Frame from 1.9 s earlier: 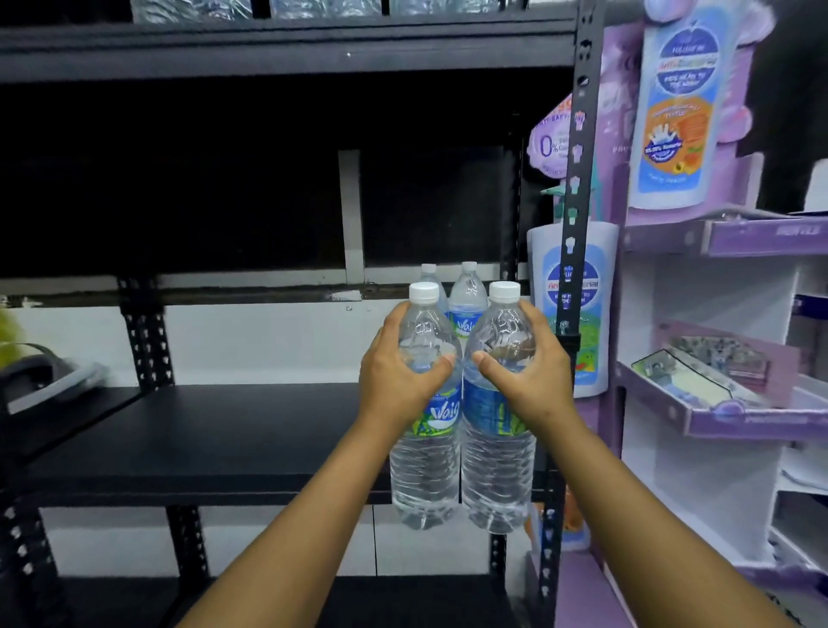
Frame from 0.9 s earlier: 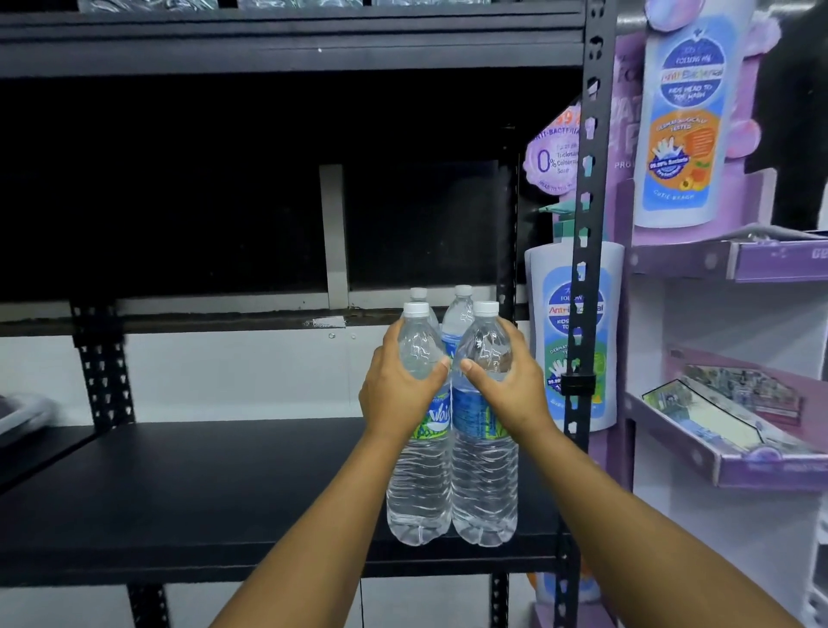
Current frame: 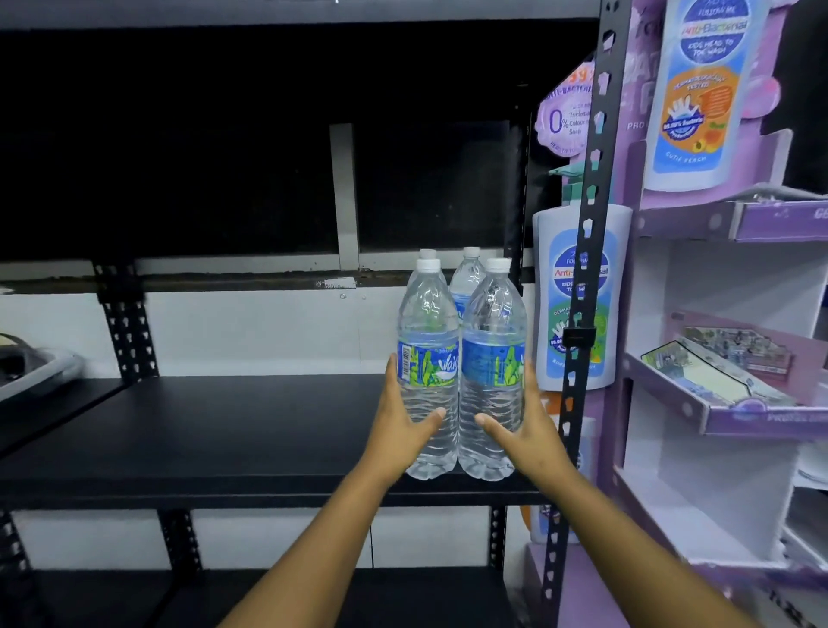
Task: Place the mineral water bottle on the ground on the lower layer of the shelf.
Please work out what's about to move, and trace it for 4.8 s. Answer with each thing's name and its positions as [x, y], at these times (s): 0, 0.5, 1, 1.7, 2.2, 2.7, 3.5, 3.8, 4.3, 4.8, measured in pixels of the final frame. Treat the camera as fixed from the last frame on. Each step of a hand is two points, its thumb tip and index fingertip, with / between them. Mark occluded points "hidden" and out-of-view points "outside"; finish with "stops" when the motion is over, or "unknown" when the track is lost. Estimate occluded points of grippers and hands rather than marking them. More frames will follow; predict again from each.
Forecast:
clear water bottle with blue-green label: [428, 372] [433, 366] [422, 346] [428, 342] [429, 342] [427, 343] [428, 342] [426, 342] [428, 339] [427, 335]
clear water bottle with blue-green label: [493, 372] [495, 365] [476, 344] [481, 340] [483, 341] [483, 342] [483, 342] [482, 341] [480, 338] [473, 336]
left hand: [446, 412]/[399, 350] [440, 409]/[399, 353] [441, 378]/[407, 332] [445, 377]/[399, 334] [447, 379]/[403, 342] [437, 376]/[405, 340] [433, 378]/[403, 340] [429, 377]/[405, 337] [428, 381]/[404, 341] [432, 410]/[412, 381]
right hand: [472, 416]/[525, 351] [472, 410]/[516, 358] [463, 379]/[499, 340] [464, 369]/[491, 338] [459, 369]/[497, 334] [464, 370]/[496, 332] [467, 375]/[498, 334] [466, 373]/[497, 334] [463, 381]/[496, 339] [462, 413]/[484, 381]

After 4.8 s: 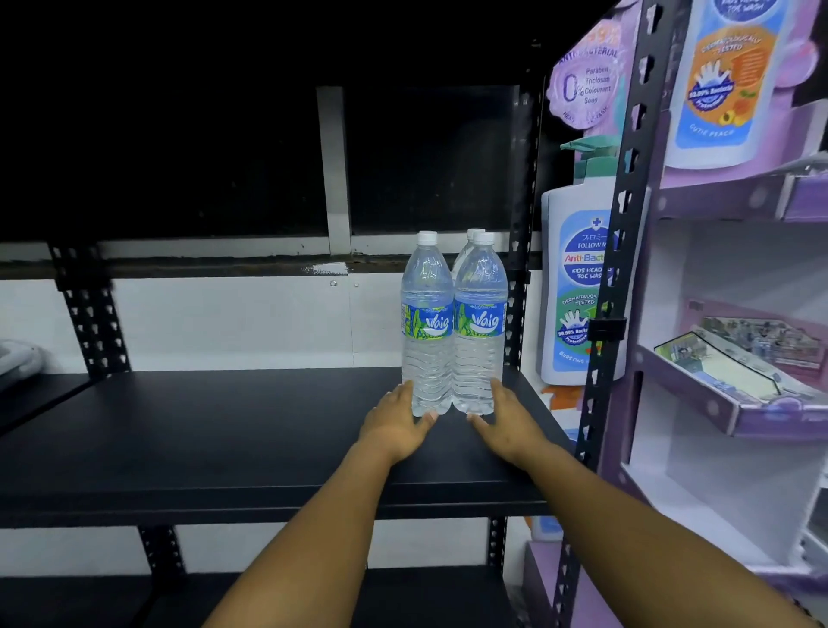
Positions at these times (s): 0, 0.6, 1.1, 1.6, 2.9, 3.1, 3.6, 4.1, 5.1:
left hand: [434, 410]/[411, 377] [438, 423]/[421, 399] [449, 457]/[426, 427] [468, 569]/[435, 512] outside outside unknown
right hand: [467, 413]/[490, 377] [468, 426]/[488, 403] [487, 454]/[503, 428] [518, 571]/[530, 510] outside outside outside outside outside

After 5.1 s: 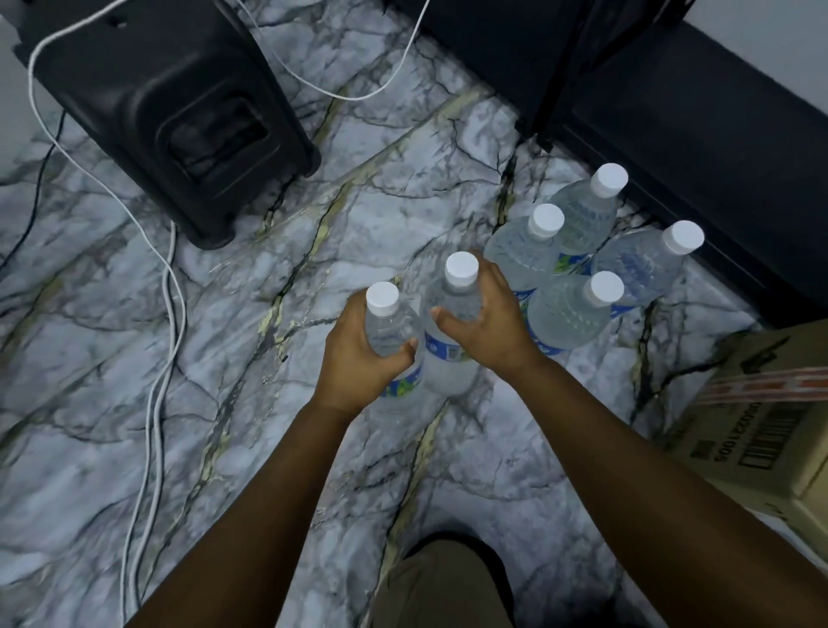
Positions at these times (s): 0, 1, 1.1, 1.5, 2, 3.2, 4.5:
clear water bottle with blue-green label: [393, 356] [388, 389] [383, 387] [388, 393] [396, 387] [391, 408] [573, 483]
clear water bottle with blue-green label: [453, 330] [452, 398] [447, 396] [451, 393] [458, 383] [466, 393] [748, 527]
left hand: [415, 342]/[390, 296] [408, 356]/[380, 303] [400, 354]/[366, 302] [410, 366]/[371, 312] [420, 365]/[386, 306] [420, 360]/[388, 302] [720, 445]/[769, 306]
right hand: [432, 308]/[452, 261] [430, 376]/[454, 314] [427, 380]/[448, 315] [427, 378]/[449, 319] [437, 364]/[479, 300] [438, 354]/[474, 296] [776, 444]/outside

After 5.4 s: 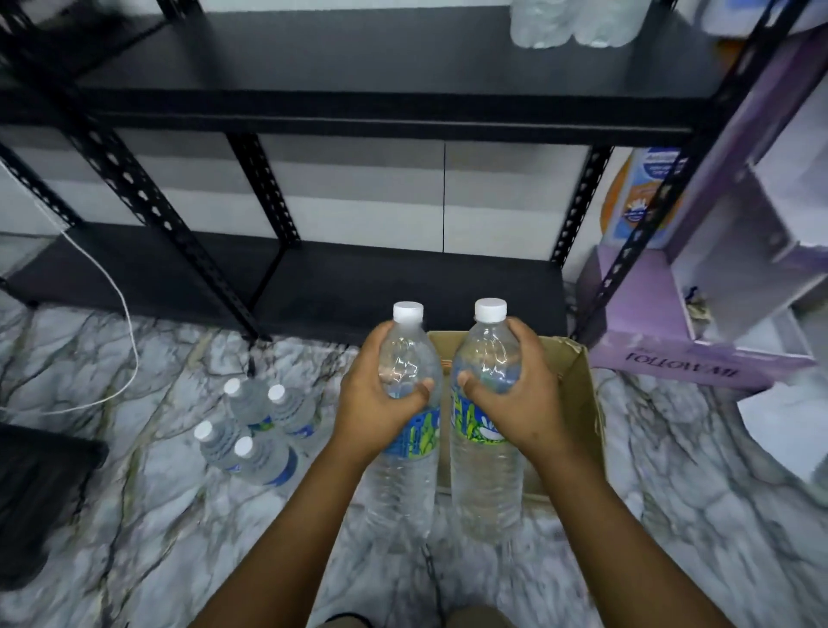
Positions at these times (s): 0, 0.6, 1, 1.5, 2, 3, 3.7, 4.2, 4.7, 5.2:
clear water bottle with blue-green label: [408, 425] [359, 321] [355, 214] [355, 9] outside outside outside outside outside outside
clear water bottle with blue-green label: [488, 421] [447, 331] [442, 223] [473, 14] outside outside outside outside outside outside
left hand: [430, 382]/[406, 323] [398, 282]/[365, 208] [392, 167]/[346, 68] outside outside outside outside outside [375, 0]/outside outside
right hand: [459, 375]/[497, 318] [430, 272]/[489, 216] [416, 158]/[481, 81] outside outside outside outside outside outside outside

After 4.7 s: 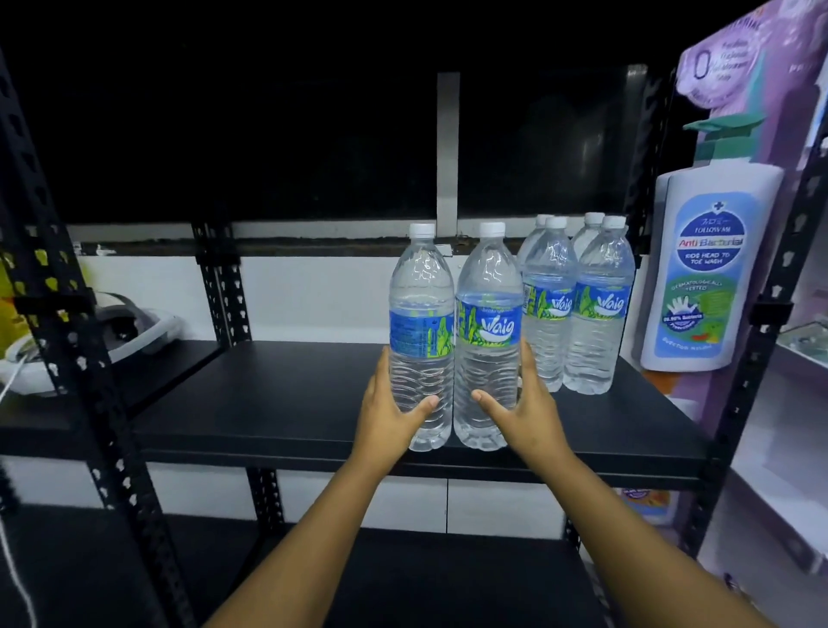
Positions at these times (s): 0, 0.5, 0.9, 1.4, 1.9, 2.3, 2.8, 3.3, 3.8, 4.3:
clear water bottle with blue-green label: [422, 339] [422, 332] [418, 315] [421, 300] [423, 294] stops
clear water bottle with blue-green label: [488, 337] [483, 329] [472, 313] [466, 298] [467, 293] stops
left hand: [438, 397]/[391, 341] [438, 387]/[398, 336] [431, 365]/[400, 320] [433, 344]/[405, 305] [436, 336]/[407, 301] [435, 335]/[406, 299] [440, 333]/[401, 300] [442, 334]/[400, 298] [438, 334]/[405, 293] [439, 333]/[405, 290]
right hand: [471, 392]/[524, 334] [467, 380]/[517, 329] [458, 360]/[502, 317] [454, 338]/[492, 303] [455, 330]/[490, 300] [455, 329]/[489, 298] stops

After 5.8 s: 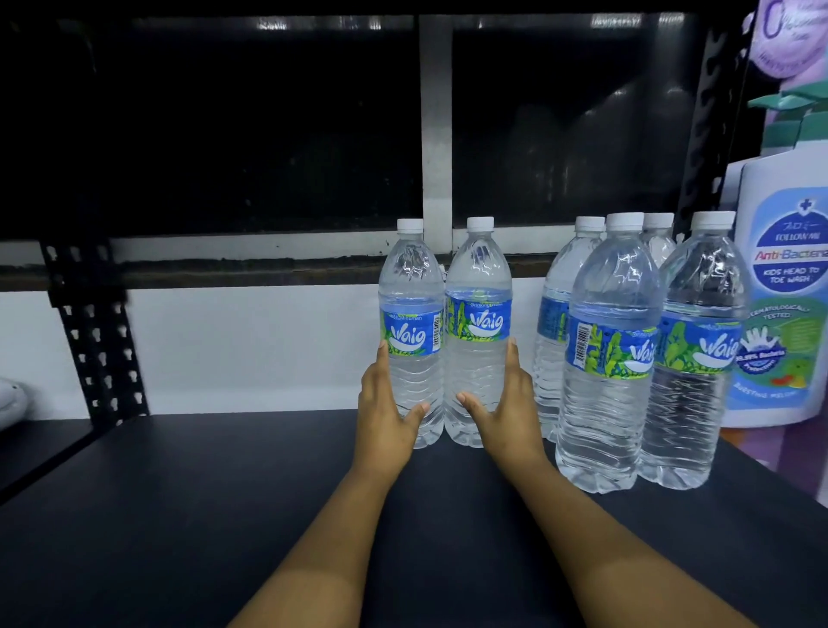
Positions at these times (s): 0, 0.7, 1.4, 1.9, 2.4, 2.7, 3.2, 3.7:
left hand: [425, 404]/[382, 341] [420, 409]/[385, 343] [436, 449]/[412, 412] [447, 462]/[421, 428] [503, 476]/[463, 427] [584, 512]/[518, 450] [763, 617]/[631, 499] outside
right hand: [459, 393]/[513, 339] [463, 396]/[512, 339] [477, 448]/[492, 420] [488, 463]/[507, 432] [580, 486]/[586, 435] [684, 525]/[672, 458] outside/[788, 519] outside

